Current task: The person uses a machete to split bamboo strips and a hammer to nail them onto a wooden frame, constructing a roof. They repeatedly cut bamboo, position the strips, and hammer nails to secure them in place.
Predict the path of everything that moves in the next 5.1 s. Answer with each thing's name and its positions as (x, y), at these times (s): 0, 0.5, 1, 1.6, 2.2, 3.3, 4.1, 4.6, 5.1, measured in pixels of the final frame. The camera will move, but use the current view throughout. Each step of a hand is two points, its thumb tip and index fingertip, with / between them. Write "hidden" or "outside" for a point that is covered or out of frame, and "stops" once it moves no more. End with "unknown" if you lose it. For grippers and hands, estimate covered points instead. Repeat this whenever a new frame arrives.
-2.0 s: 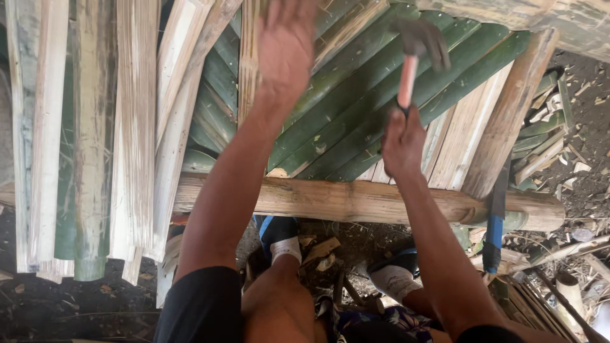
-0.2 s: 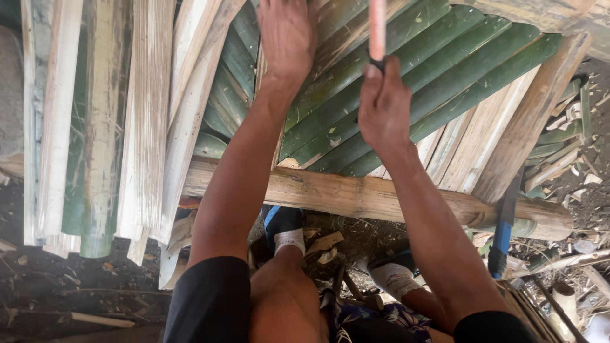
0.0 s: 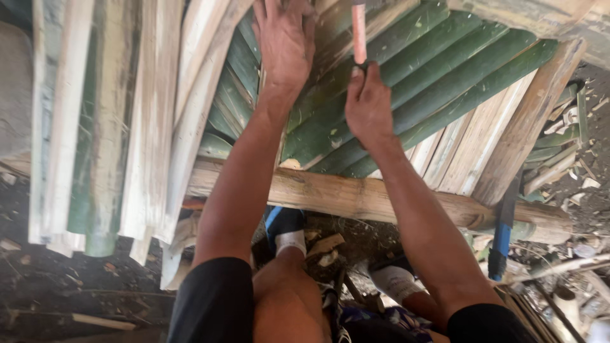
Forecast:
claw hammer: (359, 43) (387, 65) (390, 110) (380, 150) (355, 142) stops
blue-handled machete: (507, 210) (507, 210) (507, 210) (507, 210) (507, 210) (540, 256) (516, 236) (538, 247) (514, 229)
green bamboo strip: hidden hidden hidden hidden (261, 156) (455, 184) (482, 219) (471, 214) (454, 220)
left hand: (311, 21)/(307, 14) (317, 22)/(313, 13) (219, 147)/(202, 135) (140, 136)/(120, 121) (236, 170)/(246, 141) (481, 212)/(482, 206) (492, 247)/(501, 238) (484, 239)/(503, 229) (480, 239)/(501, 228)
right hand: (361, 72)/(365, 72) (363, 74)/(369, 69) (371, 139)/(394, 124) (363, 181)/(384, 161) (356, 185)/(365, 162) (503, 292)/(510, 293) (495, 283)/(501, 281) (526, 290)/(525, 288) (497, 272)/(506, 270)

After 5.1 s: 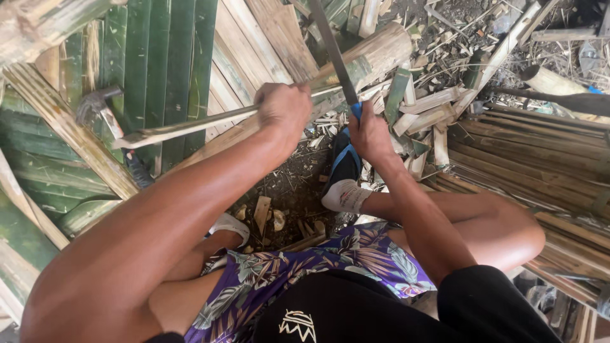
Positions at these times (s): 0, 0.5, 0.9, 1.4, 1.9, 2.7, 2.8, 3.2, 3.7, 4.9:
blue-handled machete: (339, 67) (332, 66) (329, 64) (333, 57) (355, 64) (370, 54) (375, 53) (381, 54) (395, 52) (316, 96)
green bamboo strip: (234, 115) (235, 116) (236, 117) (232, 118) (214, 26) (233, 40) (234, 49) (229, 61) (240, 55) (247, 107)
left hand: (274, 108)/(283, 84) (262, 110)/(285, 75) (270, 115)/(268, 99) (271, 111)/(274, 80) (232, 73)/(208, 38) (254, 105)/(221, 68) (248, 130)/(219, 96) (237, 157)/(214, 127) (245, 147)/(219, 120) (180, 132)/(188, 108)
right hand: (352, 113)/(361, 105) (348, 113)/(358, 103) (345, 111)/(357, 100) (343, 107)/(355, 103) (350, 117)/(361, 113) (351, 113)/(362, 110) (352, 114)/(362, 109) (355, 114)/(364, 110) (359, 115)/(369, 112) (324, 117)/(333, 108)

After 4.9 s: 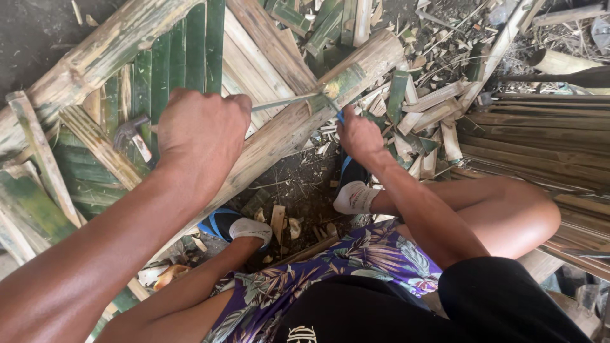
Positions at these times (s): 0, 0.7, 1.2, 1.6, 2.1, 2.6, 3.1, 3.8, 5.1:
blue-handled machete: (333, 105) (337, 83) (339, 69) (345, 67) (304, 75) (296, 78) (303, 118) (286, 120) (435, 66)
green bamboo strip: (262, 106) (272, 116) (207, 78) (246, 70) (248, 83) (245, 87) (247, 88) (249, 88) (330, 119)
left hand: (206, 128)/(213, 108) (223, 137)/(226, 119) (202, 145)/(186, 138) (251, 136)/(227, 117) (258, 163)/(239, 146) (255, 164)/(240, 144) (256, 166)/(242, 147) (256, 165)/(247, 149) (330, 133)/(320, 114)
right hand: (338, 122)/(347, 113) (352, 123)/(363, 114) (354, 118)/(367, 113) (357, 116)/(369, 112) (328, 116)/(338, 110) (331, 105)/(337, 98) (327, 111)/(333, 102) (307, 109)/(316, 100) (417, 119)/(428, 104)

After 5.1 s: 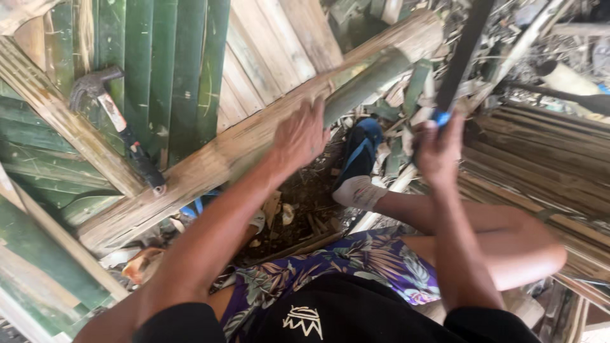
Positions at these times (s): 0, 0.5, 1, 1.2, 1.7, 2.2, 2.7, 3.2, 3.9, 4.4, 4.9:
blue-handled machete: (460, 62) (381, 64) (362, 57) (382, 52) (373, 62) (402, 49) (363, 50) (371, 60) (404, 52) (429, 34) (409, 39)
green bamboo strip: (329, 110) (329, 154) (328, 161) (329, 159) (308, 127) (248, 87) (252, 87) (258, 98) (248, 74) (242, 75) (237, 75)
left hand: (327, 127)/(318, 102) (339, 150)/(325, 140) (341, 149)/(329, 145) (340, 149)/(331, 145) (320, 130)/(308, 116) (297, 82)/(305, 65) (299, 87)/(312, 59) (293, 91)/(314, 64) (305, 70)/(312, 61) (300, 72)/(307, 57) (298, 75)/(306, 59)
right hand: (428, 122)/(443, 106) (373, 112)/(385, 101) (367, 110)/(380, 102) (378, 116)/(393, 107) (370, 117)/(379, 118) (392, 105)/(408, 86) (366, 106)/(368, 106) (368, 100)/(382, 90) (377, 89)/(383, 81) (386, 86)/(400, 74) (380, 92)/(394, 82)

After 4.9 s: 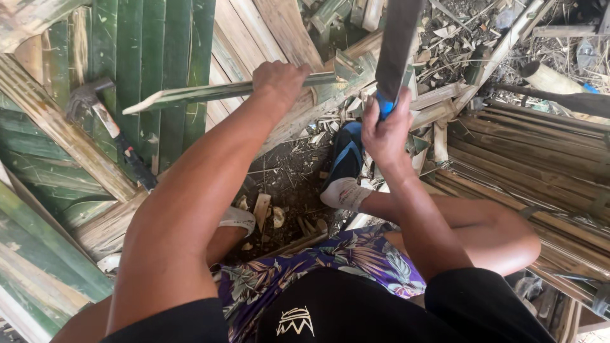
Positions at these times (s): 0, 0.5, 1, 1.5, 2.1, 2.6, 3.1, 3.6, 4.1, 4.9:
claw hammer: (114, 131) (114, 131) (114, 131) (114, 131) (73, 180) (33, 201) (83, 199) (156, 190) (257, 109) outside
blue-handled machete: (396, 55) (354, 67) (369, 65) (349, 46) (342, 62) stops
green bamboo strip: (236, 90) (222, 43) (234, 46) (242, 46) (230, 50) (230, 50) (230, 50) (230, 50) (230, 50) outside
white plastic nail container with rope handle: hidden hidden hidden hidden hidden outside outside (38, 164) outside (28, 202)
left hand: (294, 89)/(301, 74) (231, 99)/(235, 90) (238, 91)/(230, 58) (245, 93)/(230, 61) (124, 312)/(125, 305) outside outside (55, 185)/(52, 175) (31, 182)/(31, 179) outside
right hand: (371, 103)/(383, 94) (348, 118)/(357, 115) (354, 118)/(365, 109) (359, 96)/(365, 73) (137, 172)/(132, 138) (123, 198)/(104, 157) (166, 185)/(174, 176) (227, 185)/(236, 181) (289, 127)/(289, 117) (292, 23)/outside

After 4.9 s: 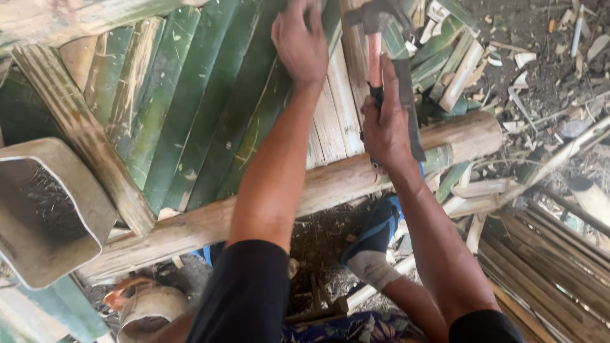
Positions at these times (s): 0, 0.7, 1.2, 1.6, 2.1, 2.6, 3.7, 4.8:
claw hammer: (376, 76) (374, 59) (346, 38) (339, 33) (332, 35) (378, 70) (314, 236) (297, 226)
green bamboo strip: (329, 33) (285, 104) (286, 103) (286, 102) (286, 101) (295, 109) (295, 109) (287, 125)
left hand: (316, 7)/(312, 0) (319, 21)/(311, 14) (320, 19)/(310, 19) unknown
right hand: (372, 102)/(386, 60) (382, 83)/(383, 42) (370, 83)/(352, 35) (357, 72)/(343, 24) (363, 81)/(341, 39) (387, 110)/(382, 65) (322, 250)/(324, 217) (306, 236)/(305, 206)

